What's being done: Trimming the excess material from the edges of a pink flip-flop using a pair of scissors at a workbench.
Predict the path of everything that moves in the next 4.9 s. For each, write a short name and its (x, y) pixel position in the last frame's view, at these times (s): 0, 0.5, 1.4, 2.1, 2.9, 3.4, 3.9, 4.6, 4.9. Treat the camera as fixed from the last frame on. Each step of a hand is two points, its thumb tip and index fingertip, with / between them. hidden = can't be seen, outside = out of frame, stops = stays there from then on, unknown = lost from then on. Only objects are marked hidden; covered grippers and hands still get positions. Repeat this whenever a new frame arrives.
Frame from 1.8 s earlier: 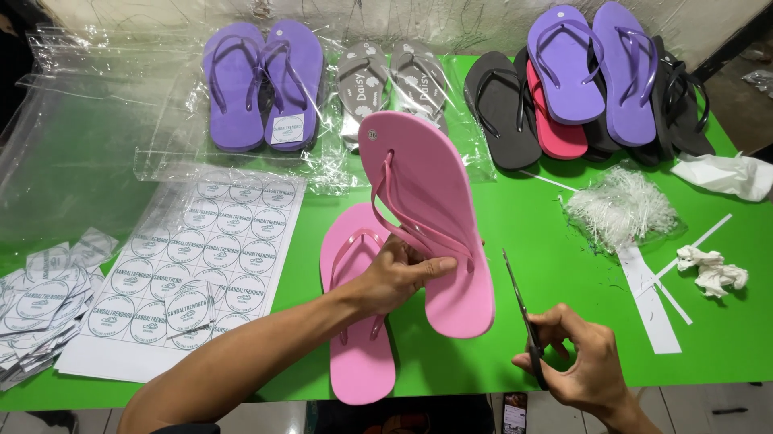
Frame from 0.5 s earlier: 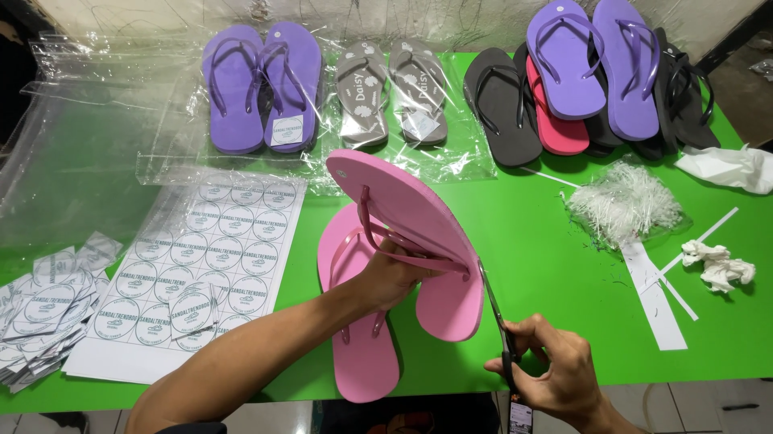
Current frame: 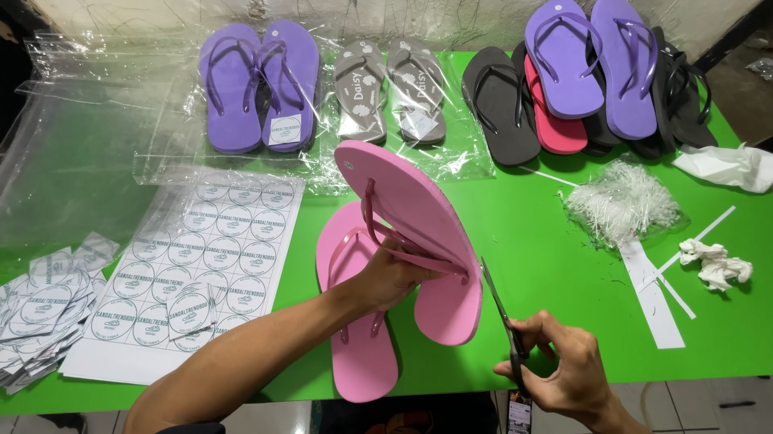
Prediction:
pink flip-flop: (422, 236) (423, 237) (438, 233) (426, 239) (423, 244) (427, 246) (426, 244) (439, 237) (442, 250)
black-handled scissors: (508, 332) (509, 328) (520, 328) (494, 333) (493, 323) (492, 325) (491, 323) (517, 307) (512, 312)
left hand: (446, 271)/(456, 256) (446, 273)/(458, 256) (448, 259)/(457, 256) (444, 258)/(450, 251) (440, 262)/(440, 255) (442, 267)/(443, 261) (442, 264)/(446, 263) (444, 256)/(459, 256) (440, 252)/(438, 235)
right hand: (494, 370)/(509, 331) (502, 353)/(511, 330) (504, 368)/(521, 334) (476, 380)/(496, 341) (487, 351)/(500, 329) (474, 365)/(495, 328) (485, 347)/(496, 324) (493, 347)/(507, 325) (486, 339)/(503, 326)

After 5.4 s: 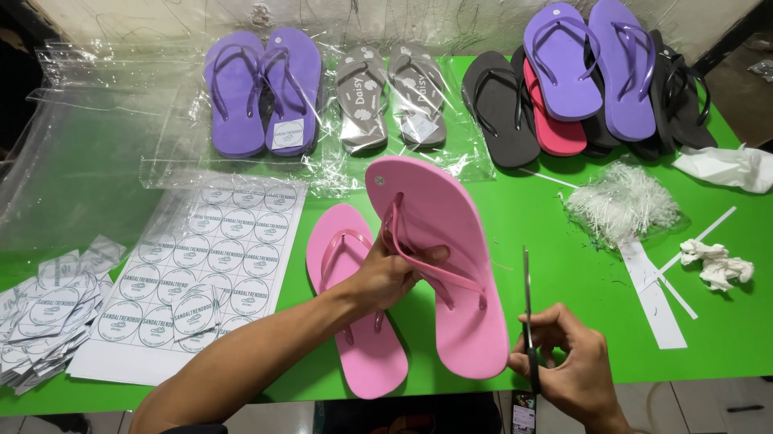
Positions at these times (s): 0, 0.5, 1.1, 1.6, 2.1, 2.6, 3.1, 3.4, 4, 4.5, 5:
pink flip-flop: (447, 264) (442, 265) (447, 271) (447, 273) (448, 275) (449, 273) (450, 276) stops
black-handled scissors: (529, 323) (507, 341) (505, 323) (519, 325) (507, 321) (512, 318) (505, 312) (508, 316) (506, 304) (506, 300) (512, 296)
left hand: (442, 259)/(441, 229) (437, 253)/(442, 232) (442, 259)/(447, 242) (438, 263)/(446, 240) (440, 266)/(448, 242) (440, 265)/(445, 242) (441, 268)/(448, 242) (442, 269)/(448, 240) (443, 273)/(449, 242) stops
right hand: (504, 361)/(521, 332) (487, 374)/(502, 348) (509, 345)/(507, 326) (507, 346)/(514, 328) (510, 339)/(518, 332) (515, 340)/(516, 317) (513, 328)/(518, 327) (503, 338)/(512, 313) (513, 322)/(518, 315) (511, 321)/(512, 299) (497, 323)/(518, 298)

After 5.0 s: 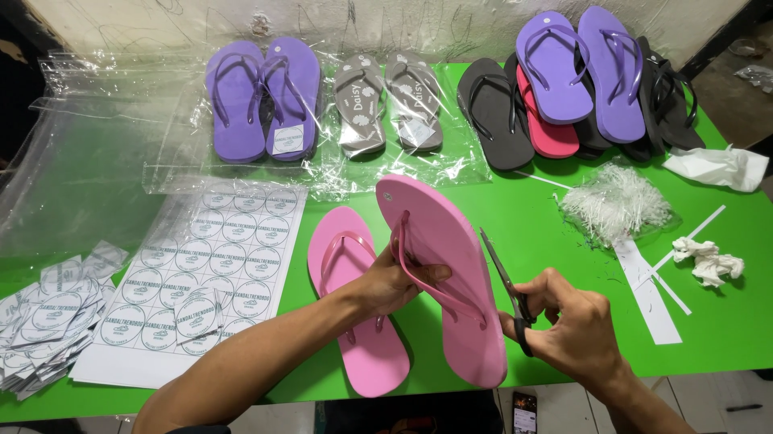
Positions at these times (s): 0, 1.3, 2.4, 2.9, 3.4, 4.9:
pink flip-flop: (452, 278) (455, 281) (456, 285) (458, 285) (459, 286) (482, 321)
black-handled scissors: (511, 293) (515, 293) (520, 290) (527, 292) (530, 287) (562, 324)
left hand: (445, 274)/(451, 244) (451, 279)/(461, 246) (454, 283)/(465, 252) (456, 284)/(464, 258) (458, 286)/(466, 260) (471, 274)/(471, 245)
right hand: (496, 320)/(517, 295) (501, 314)/(525, 299) (504, 310)/(543, 307) (509, 321)/(544, 301) (513, 311)/(544, 299) (539, 357)/(571, 330)

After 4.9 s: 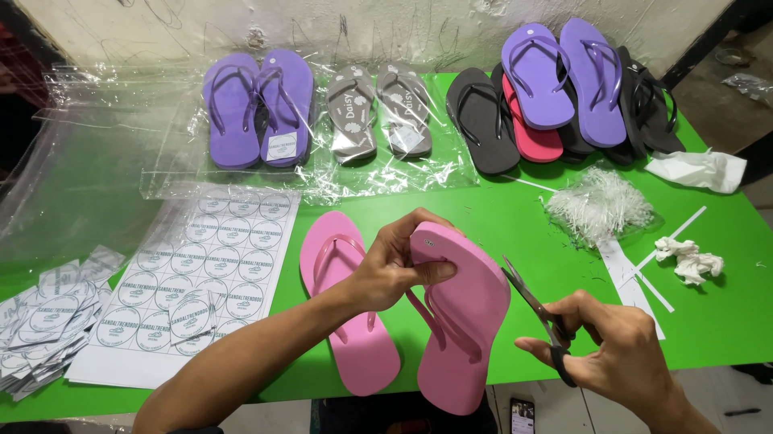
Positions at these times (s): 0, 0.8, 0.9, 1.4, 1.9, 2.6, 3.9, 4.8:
black-handled scissors: (543, 318) (539, 321) (538, 321) (544, 318) (549, 310) (545, 302) (543, 291) (545, 282)
right hand: (521, 351)/(551, 324) (516, 367)/(545, 322) (514, 361)/(545, 321) (523, 369)/(549, 320) (529, 358)/(557, 313) (530, 354)/(560, 311) (530, 350)/(552, 289) (580, 311)/(569, 283)

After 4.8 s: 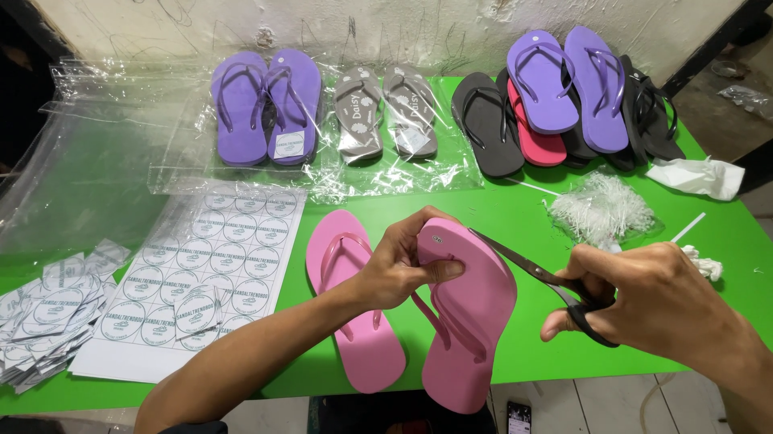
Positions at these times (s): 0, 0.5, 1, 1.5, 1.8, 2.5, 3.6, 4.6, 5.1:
pink flip-flop: (469, 311) (469, 312) (474, 289) (464, 242) (472, 237) (488, 235) (403, 226) (394, 230) (393, 229)
black-handled scissors: (552, 283) (547, 274) (551, 265) (576, 260) (608, 255) (621, 160) (543, 319) (514, 331) (512, 329)
left hand: (461, 268)/(460, 240) (461, 269)/(460, 242) (445, 222)/(445, 205) (404, 184)/(405, 174) (402, 194)/(400, 167) (451, 236)/(457, 242) (434, 280)/(421, 282) (423, 257)/(434, 260) (421, 253)/(435, 262)
right hand: (586, 312)/(576, 284) (542, 339)/(571, 279) (533, 315)/(544, 271) (542, 287)/(537, 269) (576, 291)/(567, 261) (605, 199)/(574, 184) (506, 338)/(529, 308) (496, 369)/(523, 328) (491, 358)/(524, 326)

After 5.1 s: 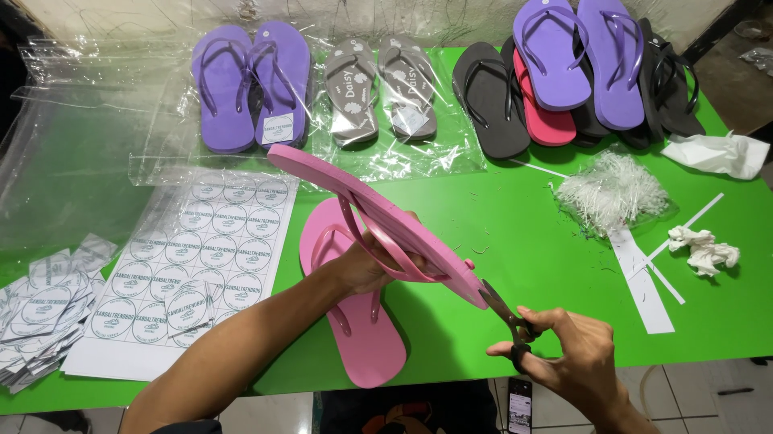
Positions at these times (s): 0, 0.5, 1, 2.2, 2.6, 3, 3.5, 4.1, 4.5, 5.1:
black-handled scissors: (512, 324) (508, 320) (507, 315) (519, 318) (519, 317) (525, 316) stops
left hand: (415, 250)/(430, 258) (413, 250)/(424, 252) (358, 251)/(364, 252) (372, 272)/(374, 274) (374, 274)/(375, 276) (375, 276)/(374, 279) (377, 277)/(376, 280) stops
right hand: (491, 353)/(525, 322) (482, 355)/(523, 309) (481, 350)/(520, 307) (495, 359)/(527, 315) (495, 342)/(529, 322) (498, 346)/(532, 317) (505, 346)/(537, 325) (505, 346)/(540, 327) (506, 359)/(539, 325) (510, 345)/(540, 325)

